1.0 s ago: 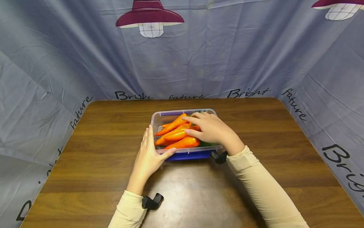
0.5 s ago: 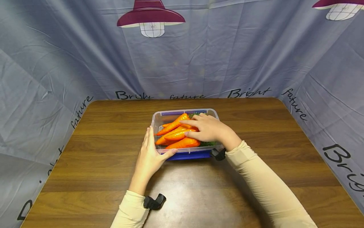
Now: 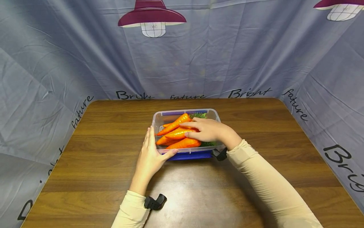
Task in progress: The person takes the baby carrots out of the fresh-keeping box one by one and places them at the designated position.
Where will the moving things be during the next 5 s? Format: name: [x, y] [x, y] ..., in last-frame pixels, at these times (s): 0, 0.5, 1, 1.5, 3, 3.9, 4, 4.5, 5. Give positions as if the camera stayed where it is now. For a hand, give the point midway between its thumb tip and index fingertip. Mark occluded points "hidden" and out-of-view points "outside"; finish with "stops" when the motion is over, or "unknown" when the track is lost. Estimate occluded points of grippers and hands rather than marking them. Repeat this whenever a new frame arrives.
orange carrot with green top: [183, 134] [184, 134] [183, 128] [190, 120] [237, 118] [232, 121] [232, 120] [230, 118] [230, 117]
right hand: [186, 130] [186, 132] [188, 127] [194, 120] [235, 115] [232, 119] [231, 119] [229, 115] [229, 114]

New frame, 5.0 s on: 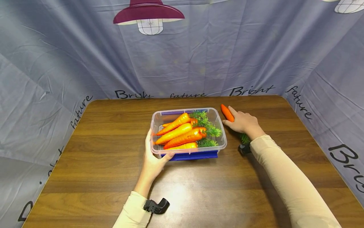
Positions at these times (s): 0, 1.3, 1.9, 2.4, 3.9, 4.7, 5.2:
orange carrot with green top: [230, 116] [250, 103] stops
orange carrot with green top: [187, 137] [187, 137] [183, 140] [183, 141] [227, 114] [238, 122] [235, 124]
right hand: [230, 113] [184, 135] [185, 141] [186, 142] [228, 111] [241, 119] [237, 120]

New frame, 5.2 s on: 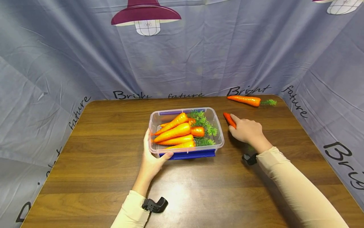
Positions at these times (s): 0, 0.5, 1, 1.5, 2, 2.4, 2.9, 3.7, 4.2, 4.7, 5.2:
right hand: [234, 119] [231, 118] [230, 118] [231, 118] [229, 108] [203, 112] [185, 128] [179, 134] stops

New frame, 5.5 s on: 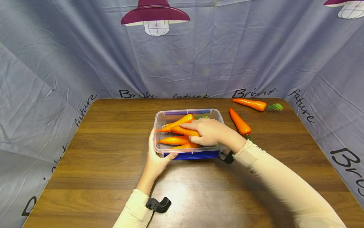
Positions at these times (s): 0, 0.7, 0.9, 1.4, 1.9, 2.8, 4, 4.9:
orange carrot with green top: [187, 132] [224, 119] [242, 119] [261, 126] [259, 126] [254, 124] stops
right hand: [188, 131] [225, 118] [243, 117] [261, 124] [260, 124] [256, 119] [227, 104] [187, 118]

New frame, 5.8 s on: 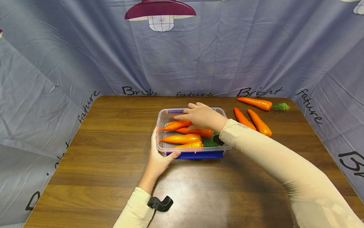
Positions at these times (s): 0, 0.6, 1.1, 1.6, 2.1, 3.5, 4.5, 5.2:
orange carrot with green top: [179, 124] [182, 126] [183, 124] [189, 118] [216, 108] [284, 131] [275, 127] [272, 126]
right hand: [185, 126] [183, 128] [183, 125] [188, 118] [212, 108] [282, 129] [275, 120] [274, 117]

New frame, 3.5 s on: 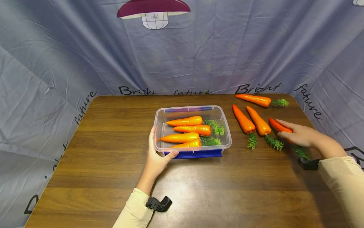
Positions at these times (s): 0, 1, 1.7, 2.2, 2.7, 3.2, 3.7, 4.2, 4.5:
orange carrot with green top: [282, 129] [272, 124] [270, 124] stops
right hand: [281, 126] [274, 117] [273, 114] [247, 105] [211, 117] [201, 125] [200, 131] stops

